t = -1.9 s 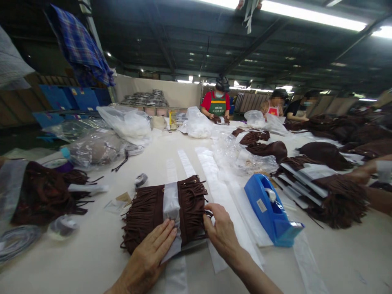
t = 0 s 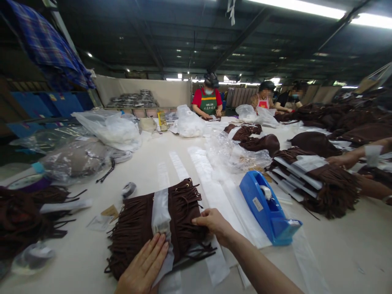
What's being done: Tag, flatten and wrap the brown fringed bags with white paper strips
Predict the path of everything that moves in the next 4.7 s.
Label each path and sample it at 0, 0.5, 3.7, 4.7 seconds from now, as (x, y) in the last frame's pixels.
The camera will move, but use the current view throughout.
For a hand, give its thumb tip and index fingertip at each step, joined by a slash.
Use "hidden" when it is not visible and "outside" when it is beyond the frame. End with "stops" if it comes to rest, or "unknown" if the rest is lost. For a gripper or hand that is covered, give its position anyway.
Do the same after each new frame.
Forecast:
brown fringed bag: (158, 229) (158, 230) (145, 229) (145, 229)
right hand: (192, 221)/(199, 221) (202, 228)/(204, 223) unknown

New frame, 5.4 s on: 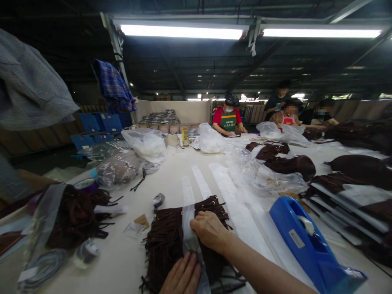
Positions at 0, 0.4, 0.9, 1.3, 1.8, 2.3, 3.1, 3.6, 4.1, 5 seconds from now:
white paper strip: (190, 233) (188, 212) (190, 225) (191, 236) (189, 228) (190, 235) (193, 238) (194, 242) (194, 250) (194, 252)
right hand: (197, 227)/(195, 231) (179, 243)/(170, 240) (166, 251)/(150, 250) (202, 228)/(188, 225) (204, 254)/(186, 245) (206, 280)/(196, 277) outside outside outside outside

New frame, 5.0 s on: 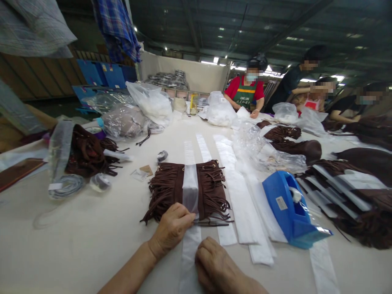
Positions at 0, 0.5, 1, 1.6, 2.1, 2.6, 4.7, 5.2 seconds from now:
piece of clear tape: hidden hidden hidden hidden hidden hidden (320, 219) (322, 260)
right hand: (203, 261)/(197, 269) (206, 254)/(196, 252) (200, 262)/(189, 252) unknown

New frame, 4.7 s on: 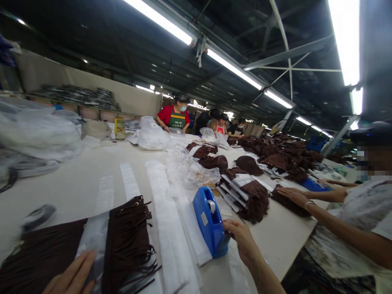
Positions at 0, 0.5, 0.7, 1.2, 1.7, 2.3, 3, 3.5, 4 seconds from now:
brown fringed bag: (86, 253) (86, 253) (86, 253) (86, 253) (86, 253) (86, 253) (86, 253) (86, 253) (85, 263)
white paper strip: hidden hidden hidden (87, 242) (87, 240) (89, 242) (84, 239) (91, 235) (91, 256)
piece of clear tape: (223, 223) (232, 259) (229, 263) (86, 252) (86, 245) (91, 249) (85, 253) hidden hidden
right hand: (222, 221)/(222, 228) (232, 254)/(234, 265) (231, 258)/(233, 269) (92, 254)/(98, 259) (95, 242)/(95, 245) (97, 245)/(97, 237) (96, 255)/(82, 255) (87, 275)/(81, 275) (135, 255)/(141, 233)

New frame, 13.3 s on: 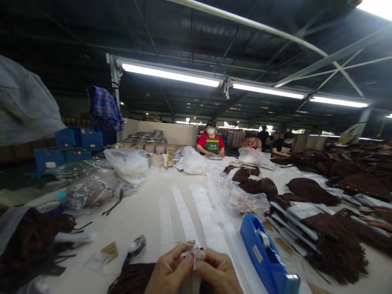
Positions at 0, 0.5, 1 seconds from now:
hang tag with clear packet and string: (192, 274) (189, 285) (202, 290)
left hand: (194, 252)/(198, 248) (194, 240)/(194, 251) (197, 226)/(197, 236)
right hand: (192, 264)/(193, 274) (189, 283)/(189, 291) outside/(202, 258)

